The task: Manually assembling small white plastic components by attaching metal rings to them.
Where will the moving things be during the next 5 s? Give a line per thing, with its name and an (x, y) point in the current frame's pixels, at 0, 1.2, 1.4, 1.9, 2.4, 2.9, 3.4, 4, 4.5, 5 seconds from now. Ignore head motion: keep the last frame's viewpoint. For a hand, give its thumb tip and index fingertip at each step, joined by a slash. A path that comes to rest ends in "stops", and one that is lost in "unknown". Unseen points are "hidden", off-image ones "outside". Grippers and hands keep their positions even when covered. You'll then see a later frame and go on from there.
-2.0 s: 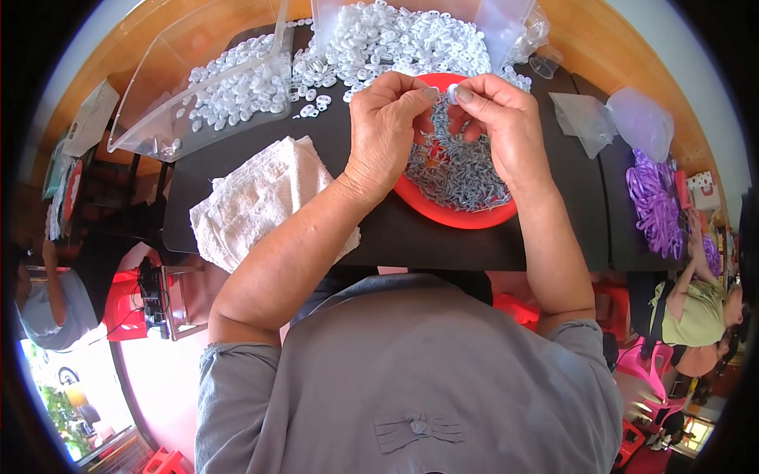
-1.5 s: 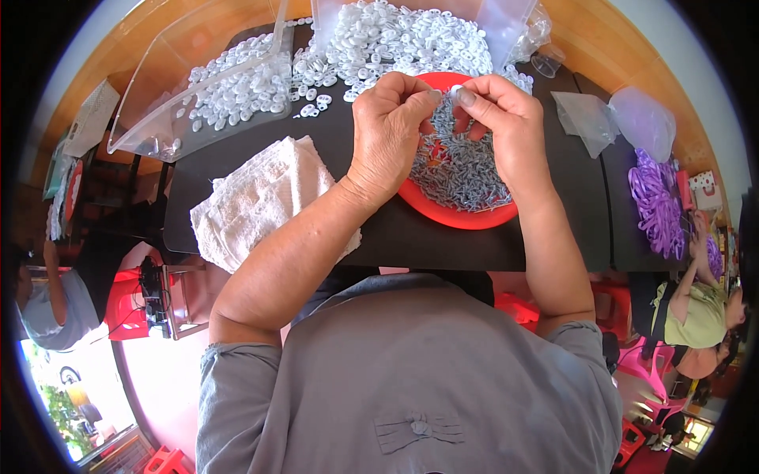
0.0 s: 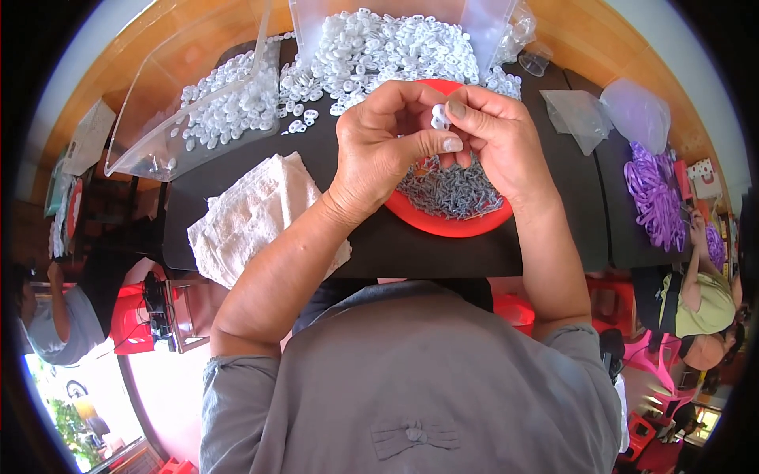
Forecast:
small white plastic insert: hidden hidden hidden hidden hidden hidden (430, 101) (429, 114) (434, 116) (428, 110)
small metal ring: hidden hidden hidden hidden (420, 133) (427, 120) (432, 114) stops
left hand: (453, 133)/(442, 108) (452, 136)/(434, 120) (450, 134)/(433, 117) (244, 8)/(225, 4) (347, 120)/(344, 117) (354, 113)/(345, 115) (418, 93)/(424, 102) (420, 111)/(417, 108) (433, 119)/(430, 118) (420, 108)/(424, 115)
right hand: (455, 103)/(438, 113) (447, 115)/(435, 133) (446, 115)/(434, 133) (429, 144)/(431, 128) (434, 132)/(434, 126) (437, 119)/(436, 120) (442, 101)/(437, 102) (444, 108)/(442, 105) stops

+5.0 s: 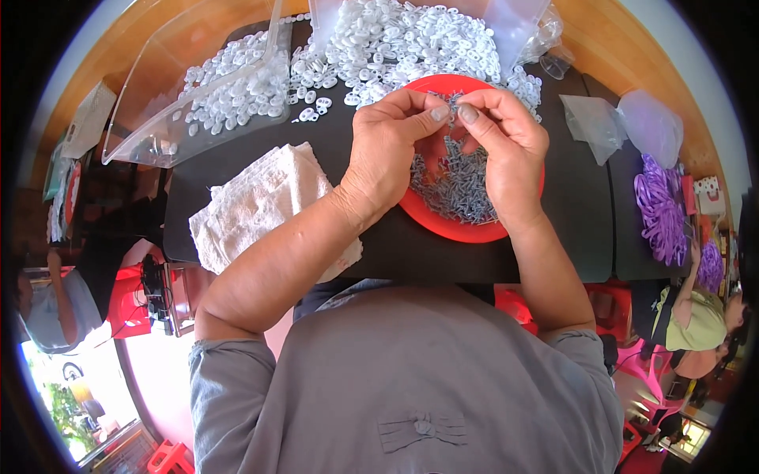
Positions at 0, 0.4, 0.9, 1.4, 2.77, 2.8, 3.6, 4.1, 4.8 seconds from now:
left hand: (444, 107)/(447, 114) (442, 109)/(446, 116) (442, 110)/(444, 114) (442, 114)/(443, 119) (407, 108)/(406, 96) (405, 107)/(404, 95) (401, 105)/(407, 105) (419, 110)/(426, 116) (440, 110)/(439, 119)
right hand: (466, 111)/(464, 103) (465, 111)/(463, 103) (465, 111)/(466, 107) (462, 115)/(463, 113) (439, 113)/(437, 113) (439, 111)/(436, 112) (429, 109)/(430, 109) (444, 113)/(441, 111) (457, 111)/(455, 111)

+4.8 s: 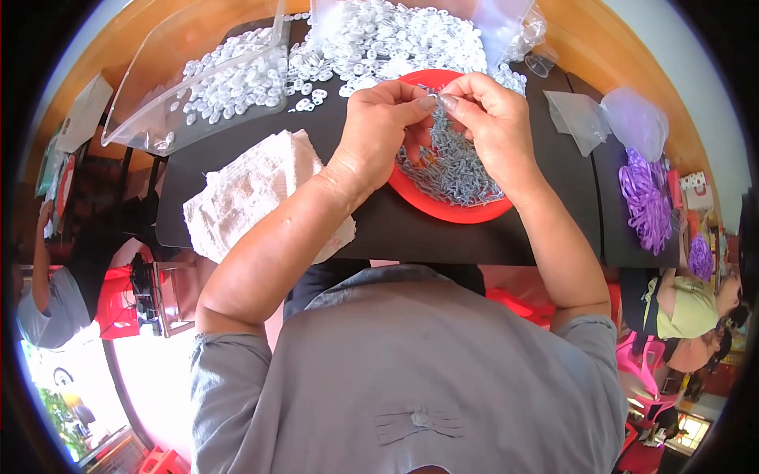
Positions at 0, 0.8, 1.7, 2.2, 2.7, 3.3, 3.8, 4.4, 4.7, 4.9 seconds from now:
left hand: (429, 98)/(429, 107) (423, 99)/(426, 105) (429, 112)/(428, 121) (417, 96)/(417, 105) (422, 97)/(420, 104) (418, 89)/(418, 93) (416, 98)/(426, 96) (426, 99)/(428, 103) stops
right hand: (446, 99)/(443, 100) (450, 95)/(446, 90) (443, 110)/(441, 114) (439, 80)/(435, 81) (431, 55)/(422, 52) (460, 63)/(460, 55) (454, 112)/(455, 104) (453, 99)/(450, 99) stops

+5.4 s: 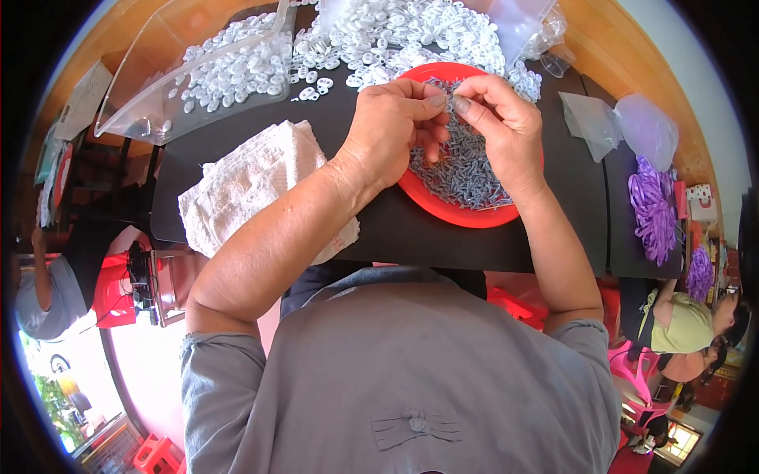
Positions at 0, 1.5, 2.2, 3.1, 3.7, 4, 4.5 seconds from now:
white oval plastic shell: hidden hidden hidden hidden (412, 52) (444, 42) (469, 86)
left hand: (441, 95)/(441, 102) (443, 97)/(441, 99) (435, 94)/(433, 101) (438, 102)/(438, 111) (449, 108)/(445, 113) (439, 89)/(436, 99) (439, 89)/(437, 98)
right hand: (460, 100)/(458, 96) (461, 100)/(461, 98) (454, 101)/(452, 99) (456, 109)/(453, 107) (418, 52)/(414, 47) (446, 42)/(443, 42) (475, 83)/(468, 81)

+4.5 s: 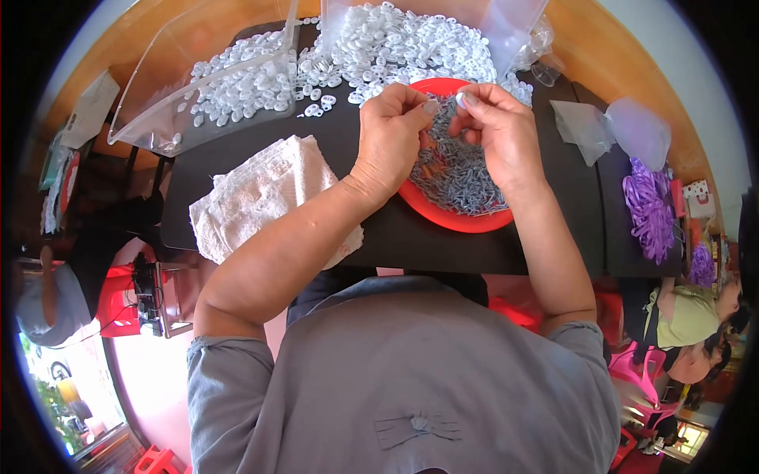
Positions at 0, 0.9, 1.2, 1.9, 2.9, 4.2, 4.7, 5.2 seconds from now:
white oval plastic shell: (461, 100) (450, 101) (452, 101) (451, 101) (451, 119) (454, 122) (456, 129) (449, 132)
right hand: (467, 96)/(460, 95) (457, 103)/(455, 92) (460, 104)/(456, 92) (466, 100)/(450, 102) (466, 117)/(452, 129) (468, 113)/(460, 129) (469, 119)/(457, 132) (463, 123)/(451, 135)

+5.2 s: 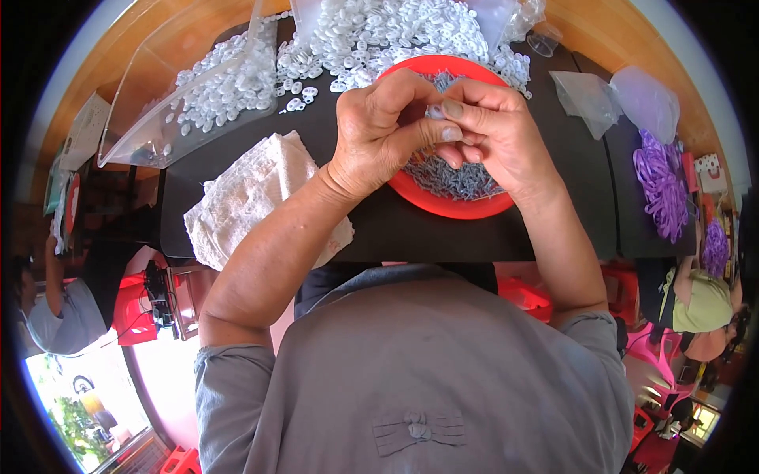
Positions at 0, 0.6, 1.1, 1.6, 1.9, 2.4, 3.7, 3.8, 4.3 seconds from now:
left hand: (455, 131)/(437, 110) (447, 116)/(438, 99) (448, 115)/(438, 94) (447, 114)/(434, 94) outside (354, 57)/(354, 47) (351, 97)/(343, 86) (351, 100)/(342, 90) (352, 82)/(347, 81)
right hand: (450, 100)/(438, 115) (448, 94)/(431, 95) (458, 88)/(449, 105) (450, 90)/(441, 106) (462, 78)/(460, 83) (437, 116)/(436, 90) (432, 122)/(426, 110) (424, 131)/(420, 125) (439, 110)/(440, 109)

